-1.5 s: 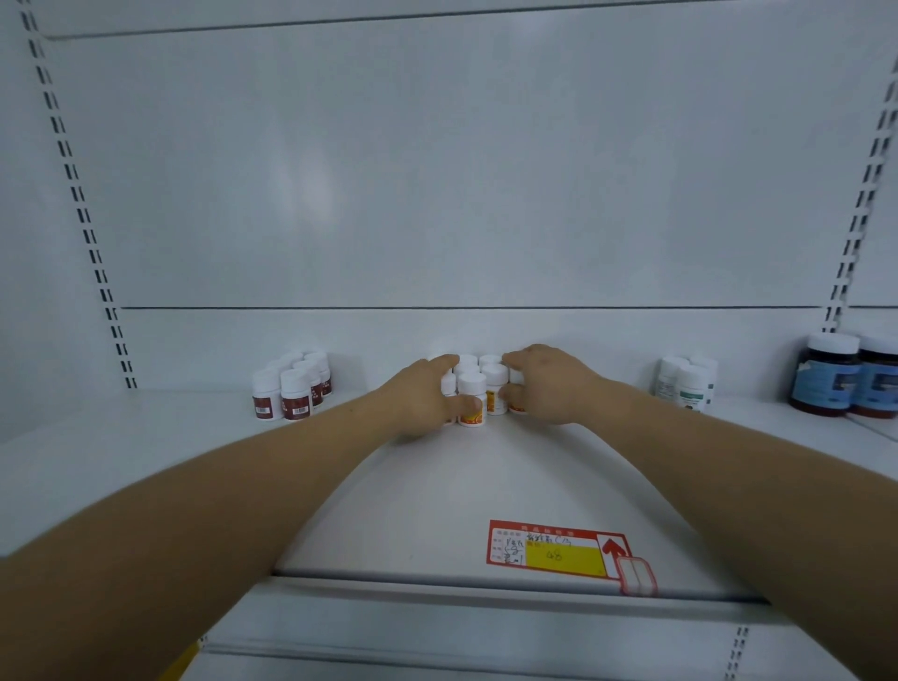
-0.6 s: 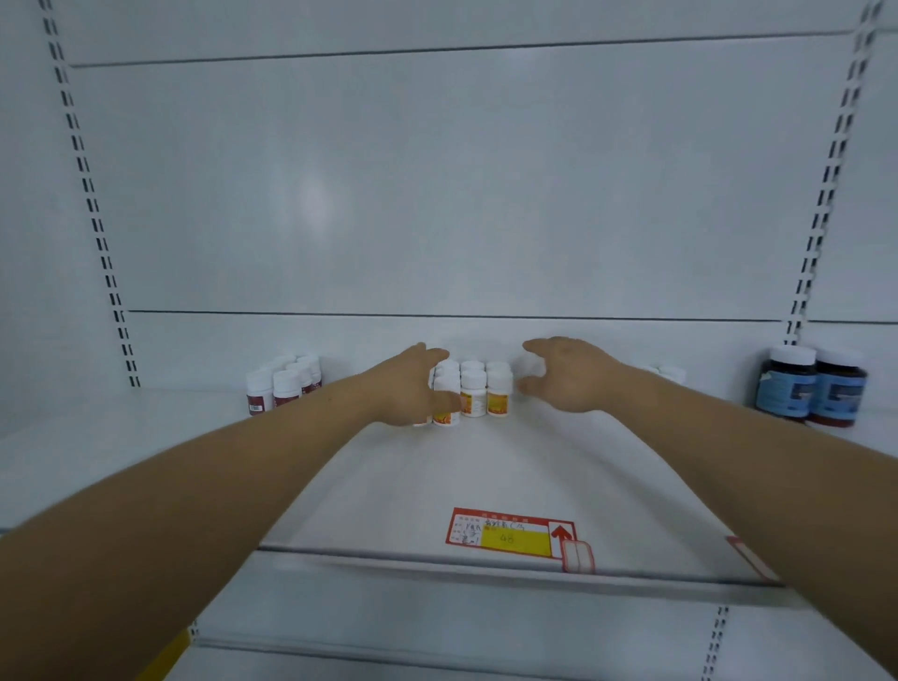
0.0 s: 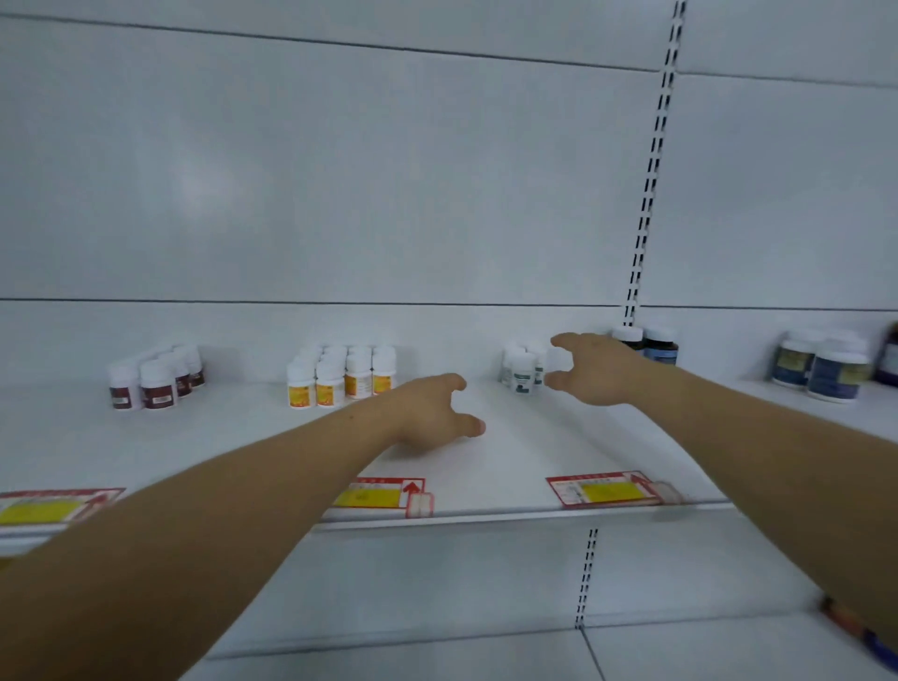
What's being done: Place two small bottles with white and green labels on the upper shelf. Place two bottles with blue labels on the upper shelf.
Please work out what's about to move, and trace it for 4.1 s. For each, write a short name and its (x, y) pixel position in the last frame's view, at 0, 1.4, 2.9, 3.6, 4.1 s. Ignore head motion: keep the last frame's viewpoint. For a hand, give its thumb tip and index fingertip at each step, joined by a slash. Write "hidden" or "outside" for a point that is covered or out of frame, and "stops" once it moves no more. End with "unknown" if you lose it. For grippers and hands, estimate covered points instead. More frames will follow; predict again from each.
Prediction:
left hand: (486, 418)/(465, 376) (527, 381)/(519, 348) (582, 370)/(560, 322) (627, 376)/(602, 330) (718, 355)/(684, 309)
right hand: (540, 375)/(554, 347) (542, 363)/(529, 346) (652, 337)/(657, 300) (655, 363)/(645, 327) (751, 318)/(748, 283)

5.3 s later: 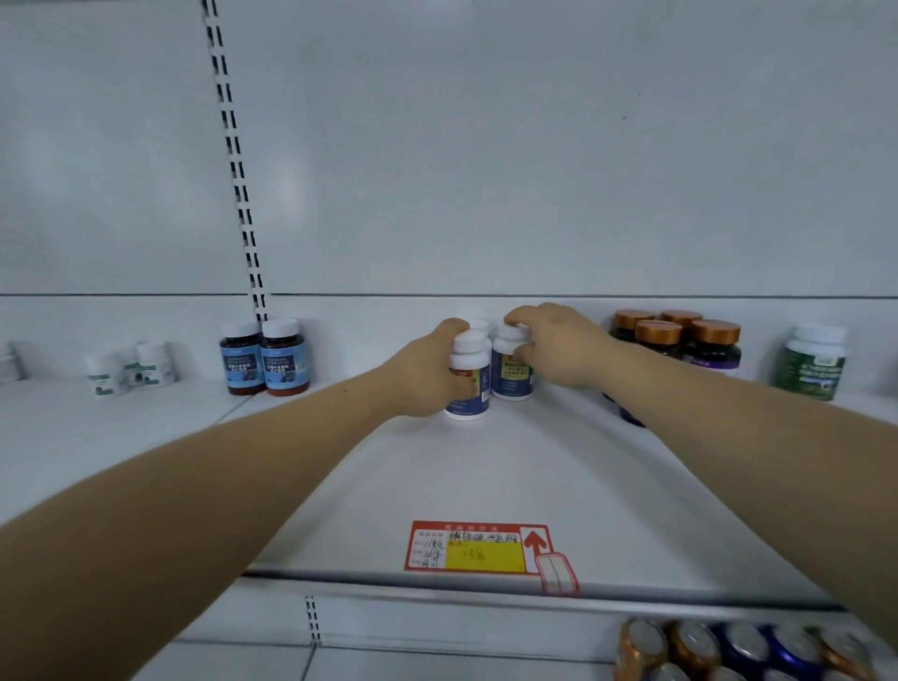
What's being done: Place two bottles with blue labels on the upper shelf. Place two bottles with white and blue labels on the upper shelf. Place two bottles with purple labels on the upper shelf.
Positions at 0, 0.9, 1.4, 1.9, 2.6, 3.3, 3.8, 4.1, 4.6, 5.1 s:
dark bottle with purple label: (657, 351) (657, 351) (657, 351) (657, 351) (655, 376) (657, 379) stops
dark bottle with purple label: (713, 351) (713, 351) (713, 351) (713, 351) (715, 377) (717, 376) (717, 376) (710, 375) stops
left hand: (463, 378)/(468, 328) (471, 398)/(467, 321) (545, 360)/(535, 291) (602, 368)/(577, 306) (661, 390)/(644, 317) (676, 378)/(641, 291) (698, 380)/(672, 296) (656, 397)/(636, 307) (753, 347)/(722, 275) (818, 399)/(748, 339)
right hand: (515, 345)/(506, 314) (513, 344)/(510, 308) (630, 309)/(648, 263) (693, 371)/(684, 293) (693, 381)/(670, 320) (741, 339)/(726, 275) (821, 364)/(812, 302) (711, 357)/(706, 323) (797, 326)/(787, 280) (846, 374)/(824, 333)

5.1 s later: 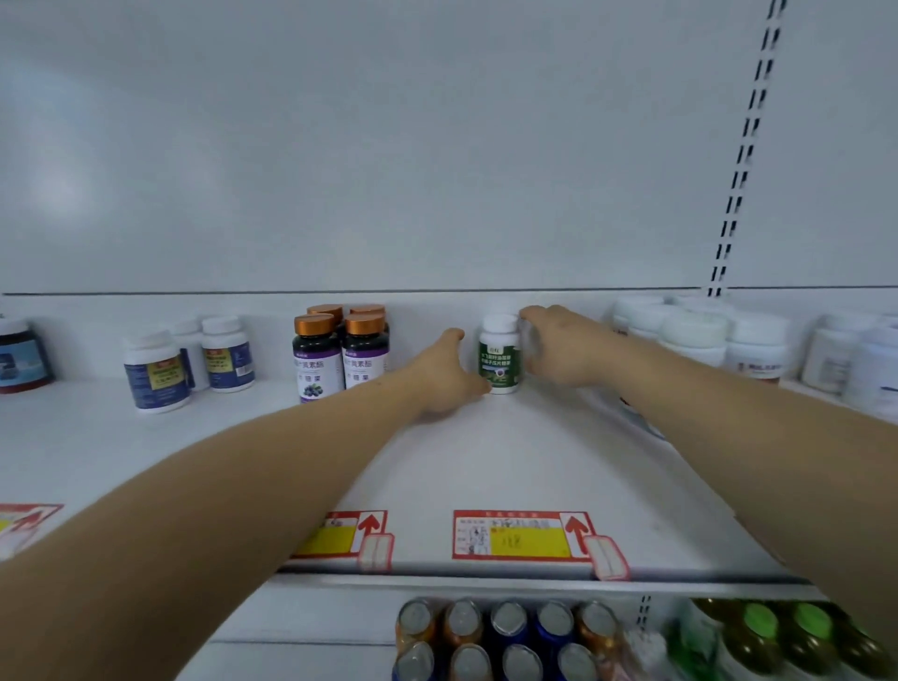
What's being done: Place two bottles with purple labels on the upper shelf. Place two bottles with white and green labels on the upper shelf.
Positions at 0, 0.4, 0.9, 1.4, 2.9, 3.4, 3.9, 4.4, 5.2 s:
white bottle with red label: (692, 341) (692, 341) (692, 341) (703, 381) (664, 380) (664, 380) (671, 380) (673, 380) (691, 381)
white bottle with red label: (756, 348) (756, 348) (756, 348) (772, 385) (710, 378) (710, 378) (727, 379) (731, 379) (744, 380)
left hand: (492, 383)/(460, 329) (507, 374)/(484, 342) (536, 354)/(506, 299) (708, 385)/(641, 295) (651, 288)/(631, 289) (648, 294)/(633, 296) (648, 291)/(641, 285) (646, 290)/(643, 284) (688, 347)/(656, 301)
right hand: (522, 359)/(523, 322) (512, 401)/(535, 380) (606, 316)/(612, 289) (715, 289)/(699, 308) (739, 263)/(718, 283) (711, 296)/(691, 312) (720, 287)/(704, 304) (732, 285)/(699, 293) (766, 302)/(740, 318)

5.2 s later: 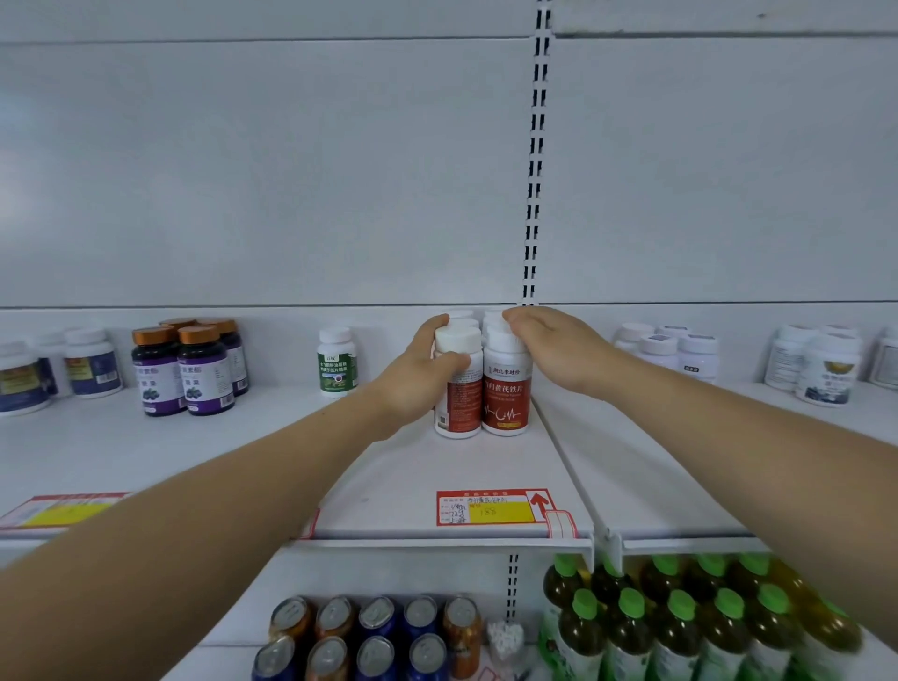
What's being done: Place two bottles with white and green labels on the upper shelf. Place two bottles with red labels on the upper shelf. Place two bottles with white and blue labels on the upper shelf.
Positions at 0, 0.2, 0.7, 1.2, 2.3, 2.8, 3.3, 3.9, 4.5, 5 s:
white bottle with white and blue label: (658, 352) (658, 352) (658, 352) (658, 352) (658, 352) (648, 373) stops
white bottle with white and blue label: (697, 358) (697, 358) (697, 358) (697, 358) (697, 358) (706, 373) (699, 376) (717, 375) (696, 375) (699, 372)
left hand: (460, 353)/(449, 314) (458, 355)/(453, 318) (465, 356)/(450, 316) (466, 357)/(445, 309) (681, 391)/(644, 338) (662, 391)/(632, 339) (667, 391)/(626, 327) (666, 394)/(633, 351) (660, 386)/(642, 344) (700, 355)/(660, 304)
right hand: (517, 315)/(518, 329) (512, 317)/(512, 335) (504, 323)/(510, 334) (502, 324)/(504, 303) (711, 336)/(703, 303) (682, 359)/(676, 350) (677, 334)/(665, 349) (676, 331)/(701, 352) (675, 337)/(661, 341) (758, 302)/(742, 285)

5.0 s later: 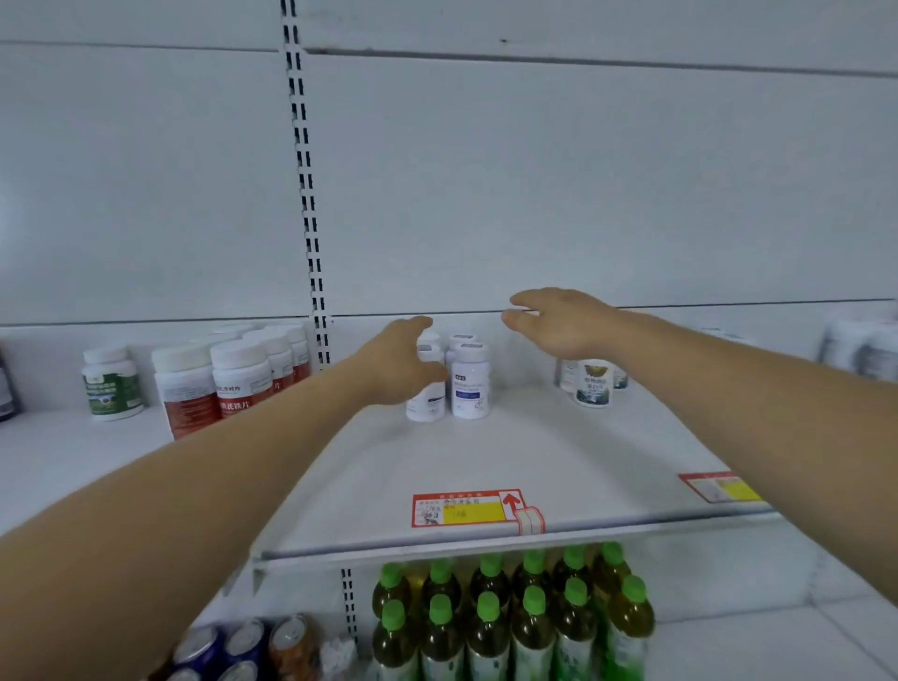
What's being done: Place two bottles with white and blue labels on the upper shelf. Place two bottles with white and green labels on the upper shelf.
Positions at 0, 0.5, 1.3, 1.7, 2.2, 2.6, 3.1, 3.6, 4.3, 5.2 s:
left hand: (448, 364)/(429, 314) (597, 393)/(563, 339) (599, 391)/(570, 334) (610, 386)/(570, 328) (690, 355)/(663, 307) (741, 383)/(674, 329) (736, 382)/(698, 336) (736, 396)/(703, 338) (775, 360)/(721, 318) outside
right hand: (502, 311)/(510, 294) (646, 327)/(641, 298) (619, 341)/(613, 328) (623, 334)/(615, 306) (746, 335)/(737, 311) (718, 358)/(705, 336) (727, 357)/(713, 345) (731, 356)/(713, 344) (781, 328)/(761, 295) outside

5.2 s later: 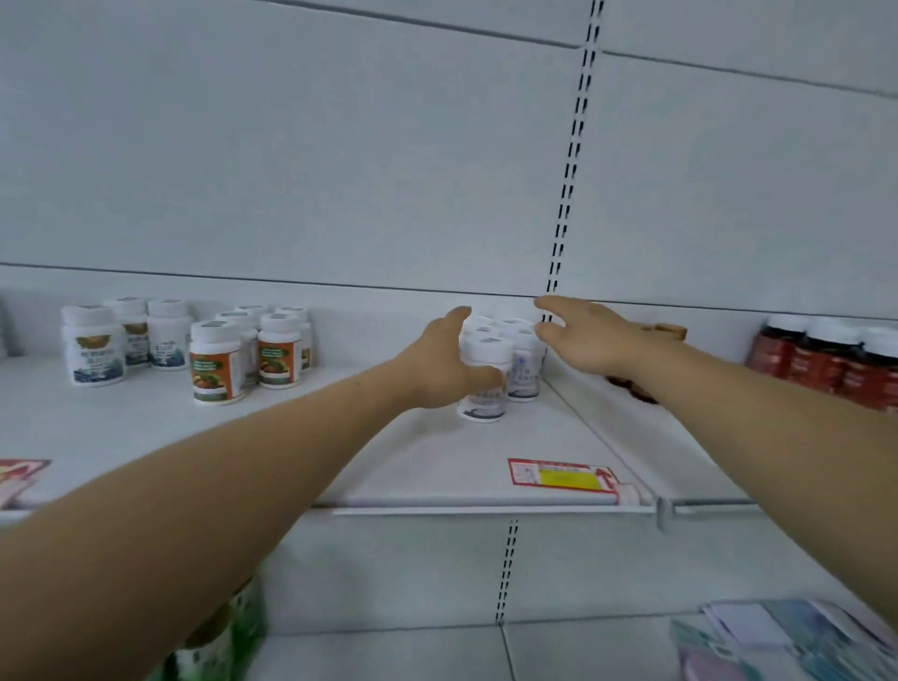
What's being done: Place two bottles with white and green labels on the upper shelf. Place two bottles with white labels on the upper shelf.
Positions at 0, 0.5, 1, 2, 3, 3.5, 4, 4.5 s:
left hand: (501, 375)/(474, 314) (505, 387)/(480, 329) (491, 395)/(472, 323) (492, 395)/(474, 328) (496, 399)/(474, 324) (626, 357)/(604, 303) (688, 393)/(637, 327) (677, 385)/(643, 343)
right hand: (537, 324)/(534, 295) (520, 366)/(507, 328) (522, 365)/(514, 322) (508, 365)/(507, 322) (532, 362)/(536, 311) (664, 328)/(670, 295) (676, 360)/(663, 319) (687, 353)/(679, 326)

